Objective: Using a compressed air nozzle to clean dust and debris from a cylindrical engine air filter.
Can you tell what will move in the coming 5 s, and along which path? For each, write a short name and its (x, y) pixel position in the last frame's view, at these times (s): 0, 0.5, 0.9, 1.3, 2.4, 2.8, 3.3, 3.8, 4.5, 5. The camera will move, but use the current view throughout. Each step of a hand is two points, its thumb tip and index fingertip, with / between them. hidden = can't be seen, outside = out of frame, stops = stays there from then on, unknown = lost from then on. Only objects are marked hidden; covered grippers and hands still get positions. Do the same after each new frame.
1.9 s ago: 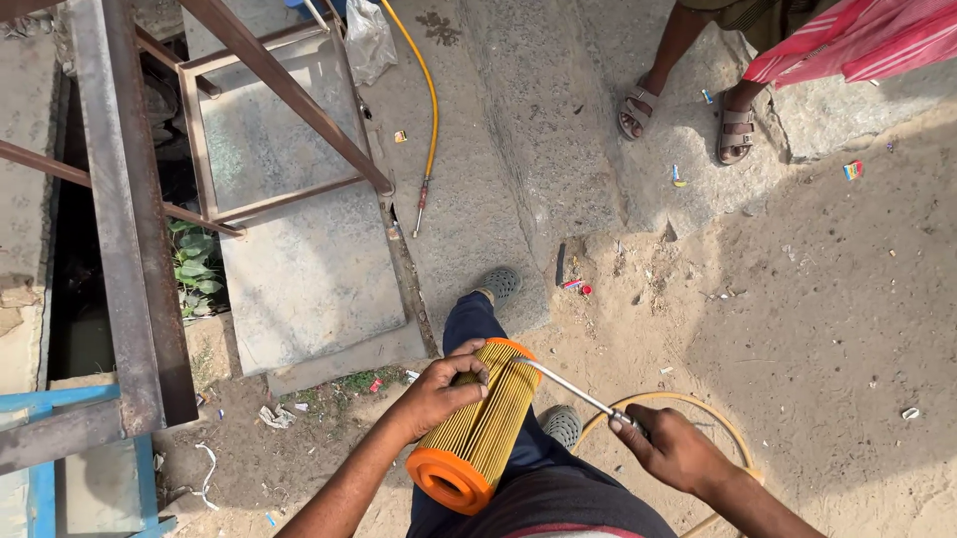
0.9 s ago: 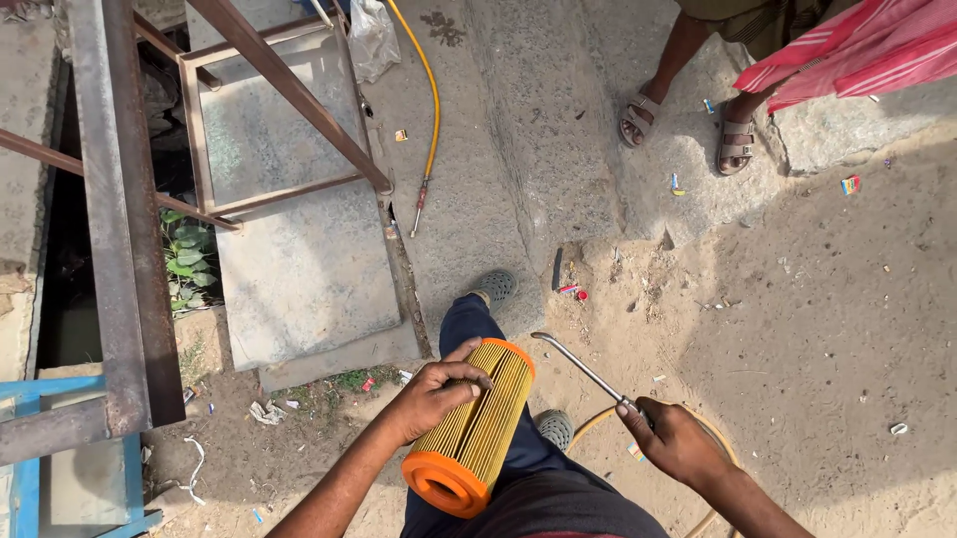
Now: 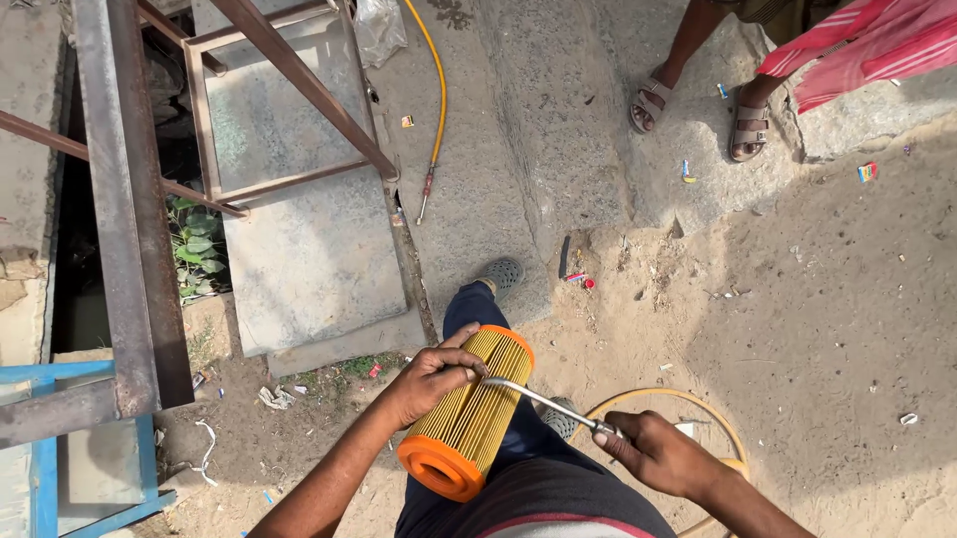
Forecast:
metal compressed air nozzle on a hose: (559, 408) (566, 391) (554, 404) (564, 408) (548, 440) (570, 392) (571, 385) (574, 383) (551, 429) (541, 444)
left hand: (467, 369)/(480, 365) (473, 376)/(475, 369) (470, 377)/(480, 371) (476, 381)/(475, 374) (469, 383)/(479, 373) (466, 377)/(473, 376) (466, 385)/(482, 370) (471, 387)/(471, 378) stops
right hand: (596, 438)/(611, 450) (597, 421)/(602, 420) (589, 432)/(607, 442) (603, 438)/(611, 444) (592, 464)/(615, 474) (602, 426)/(625, 443) (601, 417)/(629, 446) (604, 416)/(627, 436) (593, 457)/(609, 469) (589, 469)/(606, 475)

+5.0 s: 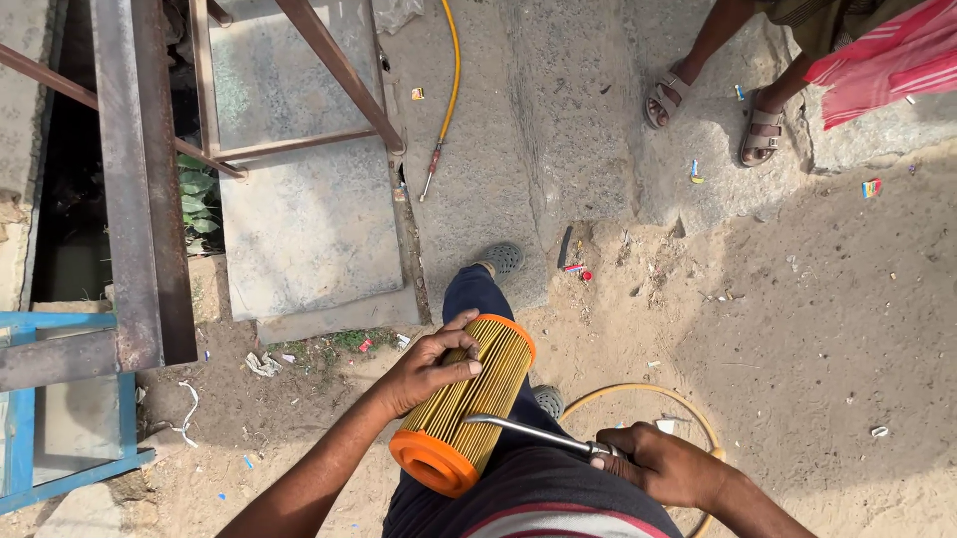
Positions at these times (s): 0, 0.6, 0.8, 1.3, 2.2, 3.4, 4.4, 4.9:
metal compressed air nozzle on a hose: (544, 435) (564, 393) (549, 432) (549, 442) (576, 366) (558, 425) (567, 382) (581, 362)
left hand: (475, 371)/(475, 366) (466, 377)/(486, 362) (465, 371)/(485, 357) (475, 379)/(486, 359) (467, 370)/(474, 362) (464, 369)/(480, 365) (458, 359)/(472, 357) (462, 368)/(466, 359)
right hand: (593, 463)/(607, 470) (603, 425)/(621, 444) (595, 459)/(603, 460) (595, 464)/(603, 468) (607, 400)/(613, 410) (599, 456)/(615, 469) (604, 416)/(621, 428) (610, 400)/(630, 426)

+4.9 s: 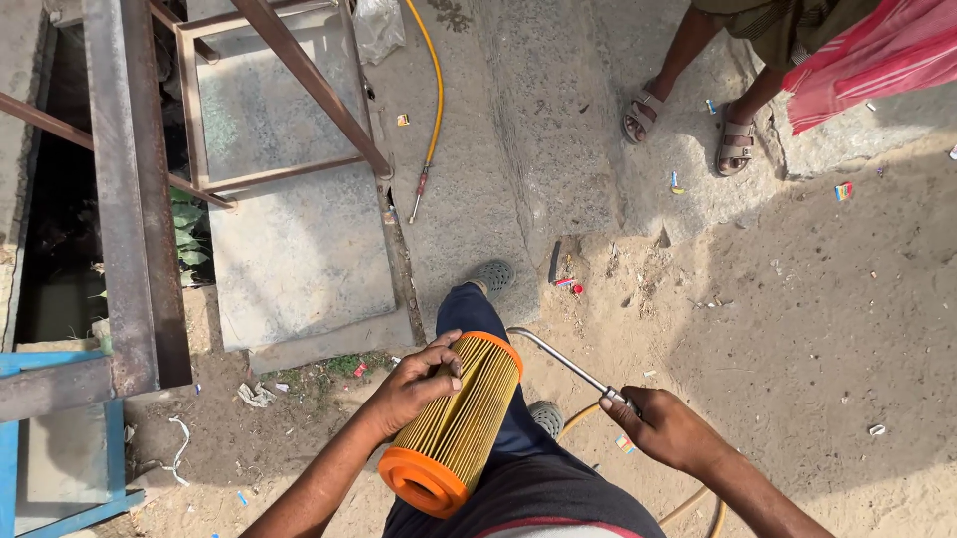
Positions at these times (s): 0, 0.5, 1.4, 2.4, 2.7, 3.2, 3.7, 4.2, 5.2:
metal compressed air nozzle on a hose: (574, 368) (574, 364) (559, 390) (562, 380) (564, 372) (560, 383) (545, 411) (536, 437) (561, 399)
right hand: (604, 404)/(625, 430) (603, 398)/(622, 425) (595, 417)/(611, 431) (593, 415)/(622, 431) (594, 407)/(623, 429) (590, 417)/(614, 432) (582, 441)/(607, 456) (578, 461)/(603, 465) (594, 429)/(614, 432)

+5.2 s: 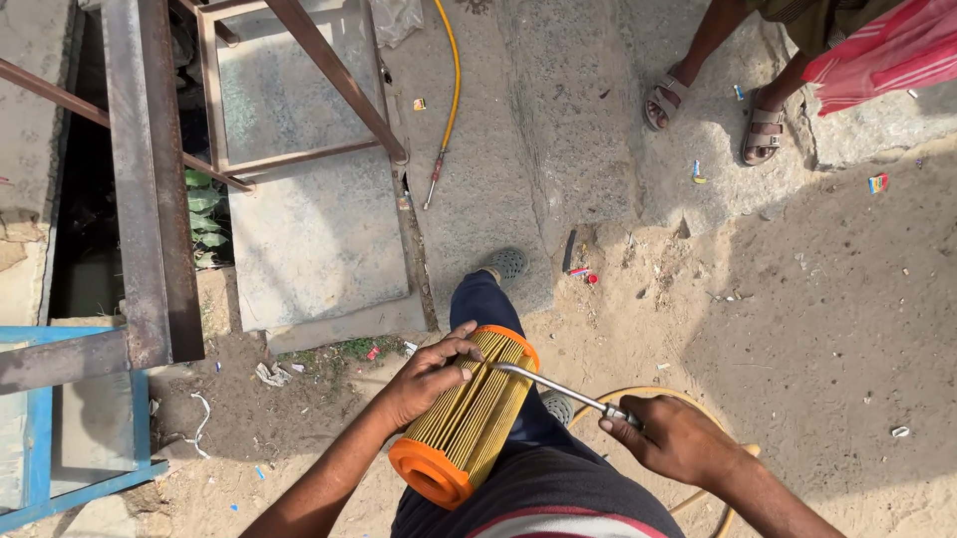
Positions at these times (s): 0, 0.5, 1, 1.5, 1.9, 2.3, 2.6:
metal compressed air nozzle on a hose: (571, 393) (579, 385) (581, 374) (569, 378) (563, 417) (573, 395) (616, 359)
left hand: (463, 372)/(480, 357) (475, 375)/(479, 365) (466, 370)/(482, 360) (473, 367)/(476, 358) (472, 370)/(476, 364) (469, 363)/(476, 356) (482, 346)/(485, 333)
right hand: (605, 424)/(624, 428) (610, 418)/(630, 431) (609, 410)/(634, 426) (601, 414)/(623, 431) (600, 452)/(615, 452) (607, 431)/(622, 449) (631, 423)/(643, 441)

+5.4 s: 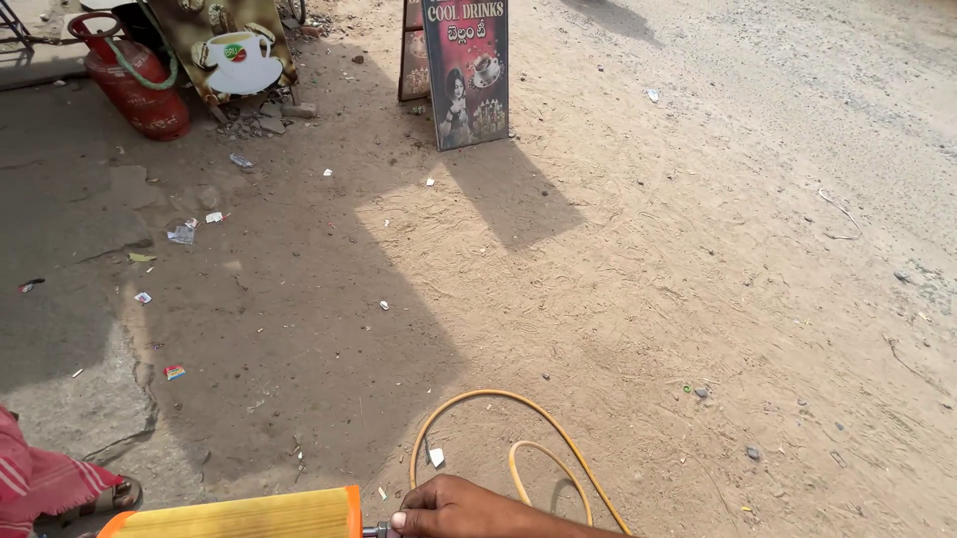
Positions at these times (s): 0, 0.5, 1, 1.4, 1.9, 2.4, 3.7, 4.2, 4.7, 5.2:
metal compressed air nozzle on a hose: (377, 531) outside (366, 527) (368, 519) (353, 519) (349, 523) hidden hidden hidden (352, 498)
right hand: (402, 520)/(408, 536) (378, 529)/outside (378, 530)/outside (389, 500)/(408, 523) (369, 500)/(394, 521) (371, 497)/(391, 518) outside outside/(343, 528) outside/(331, 533) (346, 537)/(353, 516)

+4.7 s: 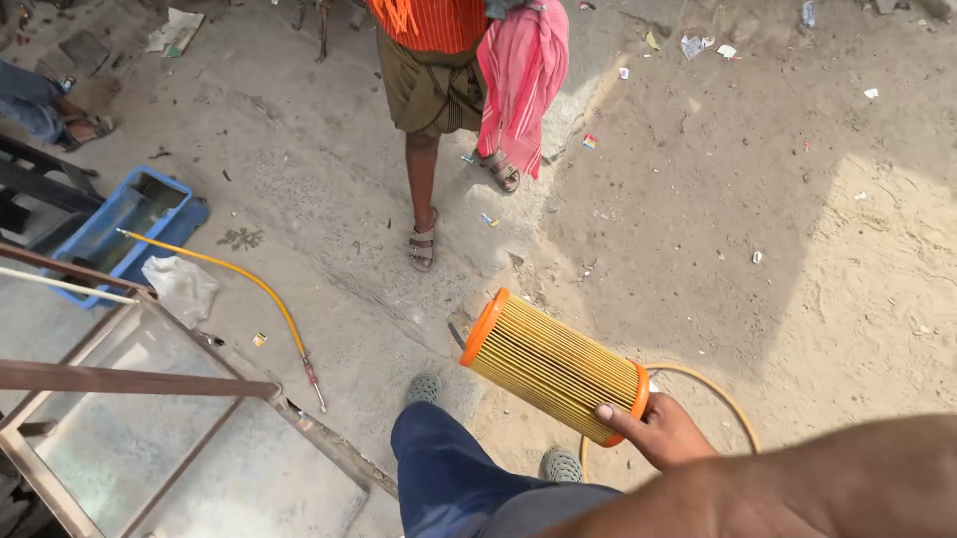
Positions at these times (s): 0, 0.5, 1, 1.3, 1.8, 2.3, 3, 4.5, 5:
yellow cylindrical air filter with orange ends: (555, 366) (563, 378) (487, 326) (472, 343) (488, 333) (485, 345) (477, 337) (391, 280) (471, 262)
metal compressed air nozzle on a hose: hidden (649, 434) (592, 401) (587, 396) (602, 392) (590, 394) (608, 386) (537, 302) (572, 294)
right hand: (604, 420)/(612, 426) (623, 450)/(631, 438) (623, 410)/(642, 441) (607, 406)/(626, 436) (628, 403)/(642, 433) (605, 403)/(619, 433) (617, 403)/(629, 411) (523, 320)/(538, 322) (572, 319)/(584, 318)

